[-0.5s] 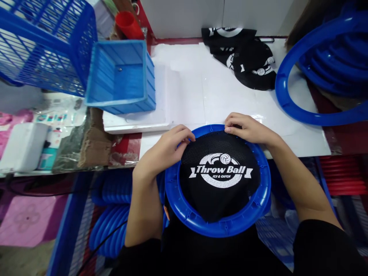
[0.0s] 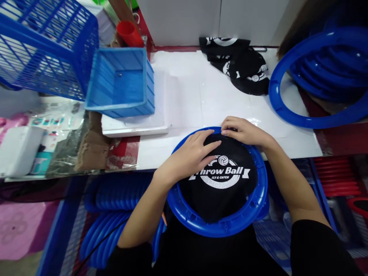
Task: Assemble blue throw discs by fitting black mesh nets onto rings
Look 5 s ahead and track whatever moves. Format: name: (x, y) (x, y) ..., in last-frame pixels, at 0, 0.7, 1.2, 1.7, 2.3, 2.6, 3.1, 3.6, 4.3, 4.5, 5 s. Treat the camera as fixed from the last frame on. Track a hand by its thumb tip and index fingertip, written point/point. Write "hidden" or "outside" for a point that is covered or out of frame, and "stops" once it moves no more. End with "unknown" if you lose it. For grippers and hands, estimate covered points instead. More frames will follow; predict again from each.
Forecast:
blue plastic ring: (217, 182) (216, 183) (216, 186) (214, 186) (216, 185) (217, 187) (216, 186) (215, 184) (215, 188) (216, 188) (220, 165)
black mesh net with Throw Ball logo: (219, 176) (218, 178) (217, 180) (216, 180) (217, 180) (217, 181) (217, 181) (216, 181) (217, 183) (217, 182) (221, 161)
left hand: (215, 156)/(221, 144) (197, 139)/(201, 143) (192, 140)/(198, 141) (190, 142)/(195, 144) (190, 141)/(196, 142) (190, 143)/(195, 144) (193, 142)/(198, 140) (197, 142)/(200, 143) (195, 144)/(199, 143) (194, 168)/(197, 156) (199, 163)/(198, 146)
right hand: (221, 132)/(223, 136) (212, 138)/(212, 141) (209, 134)/(211, 140) (207, 134)/(210, 139) (208, 135)/(211, 139) (208, 135)/(210, 139) (211, 135)/(208, 136) (200, 137)/(200, 140) (200, 141)/(202, 141) (200, 140)/(202, 141) (247, 140)/(237, 124)

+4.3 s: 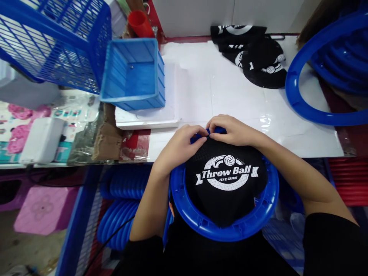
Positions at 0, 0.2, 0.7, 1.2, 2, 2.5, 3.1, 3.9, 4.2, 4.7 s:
blue plastic ring: (224, 184) (225, 183) (229, 161) (233, 162) (233, 164) (231, 164) (229, 165) (227, 163) (227, 163) (225, 166)
black mesh net with Throw Ball logo: (226, 179) (227, 178) (231, 157) (235, 160) (234, 161) (232, 160) (231, 161) (230, 162) (229, 161) (226, 163)
left hand: (205, 139)/(208, 138) (203, 162)/(206, 151) (208, 158)/(207, 141) (205, 134)/(209, 135) (199, 130)/(200, 133) (197, 129)/(200, 130) (195, 129)/(202, 125) (214, 133)/(214, 130) (209, 125)/(211, 127) (206, 122)/(209, 124)
right hand: (210, 135)/(211, 136) (210, 134)/(212, 135) (259, 136)/(249, 118) (229, 132)/(227, 130) (236, 117)/(237, 120) (235, 114)/(238, 119) (236, 117)/(240, 121) (227, 131)/(223, 128) (228, 124)/(228, 125) (230, 120)/(230, 123)

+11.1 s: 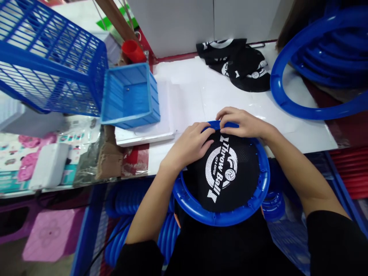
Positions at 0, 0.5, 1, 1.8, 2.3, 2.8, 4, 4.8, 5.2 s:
blue plastic ring: (221, 172) (223, 178) (227, 185) (228, 185) (227, 184) (228, 183) (220, 151) (227, 168) (228, 171)
black mesh net with Throw Ball logo: (222, 169) (225, 175) (229, 181) (230, 180) (229, 179) (229, 179) (224, 148) (227, 168) (229, 171)
left hand: (211, 140)/(215, 134) (215, 146)/(214, 140) (211, 138)/(211, 142) (208, 136)/(211, 138) (208, 135)/(213, 131) (208, 136)/(212, 135) (204, 160)/(200, 149) (214, 155)/(217, 142) (213, 157)/(213, 144)
right hand: (220, 132)/(220, 132) (222, 144)/(215, 141) (217, 139)/(221, 140) (217, 135)/(220, 137) (217, 135)/(219, 136) (219, 136)/(222, 136) (234, 118)/(241, 121) (228, 140)/(230, 137) (231, 143)/(233, 141)

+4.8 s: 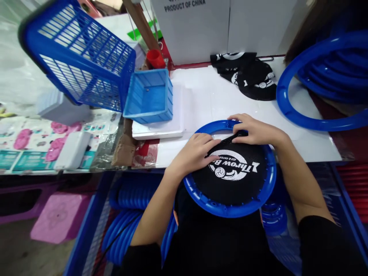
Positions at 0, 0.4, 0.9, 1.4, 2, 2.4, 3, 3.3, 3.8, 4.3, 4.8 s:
blue plastic ring: (229, 169) (229, 172) (228, 172) (226, 174) (225, 174) (221, 174) stops
black mesh net with Throw Ball logo: (229, 169) (231, 172) (228, 172) (226, 171) (225, 171) (220, 171) (217, 169) stops
left hand: (218, 156)/(222, 144) (216, 157)/(217, 145) (204, 149)/(208, 147) (199, 140)/(202, 142) (196, 141)/(200, 141) (193, 137)/(200, 136) (192, 133)/(198, 132) stops
right hand: (232, 142)/(234, 140) (235, 145)/(236, 143) (233, 141)/(233, 141) (230, 134)/(232, 136) (229, 130)/(233, 134) stops

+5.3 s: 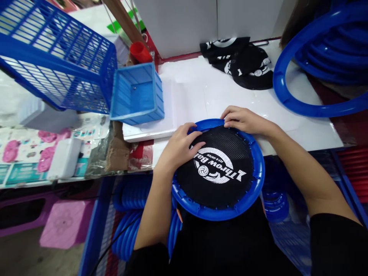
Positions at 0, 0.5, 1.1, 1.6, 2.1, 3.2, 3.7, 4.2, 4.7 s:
blue plastic ring: (217, 169) (217, 171) (220, 176) stops
left hand: (203, 142)/(204, 135) (206, 146)/(200, 141) (198, 136)/(200, 138) (198, 132)/(200, 134) (196, 134)/(199, 132) (196, 132)/(199, 131) (196, 133)/(203, 133) (207, 130)/(208, 133) (205, 127)/(206, 130)
right hand: (223, 126)/(226, 129) (223, 130)/(221, 130) (221, 138)/(222, 137) (220, 132)/(219, 133) (220, 130)/(219, 132) (220, 127)/(220, 133) (220, 127)/(219, 131) (219, 127)/(220, 132) (217, 125)/(217, 129)

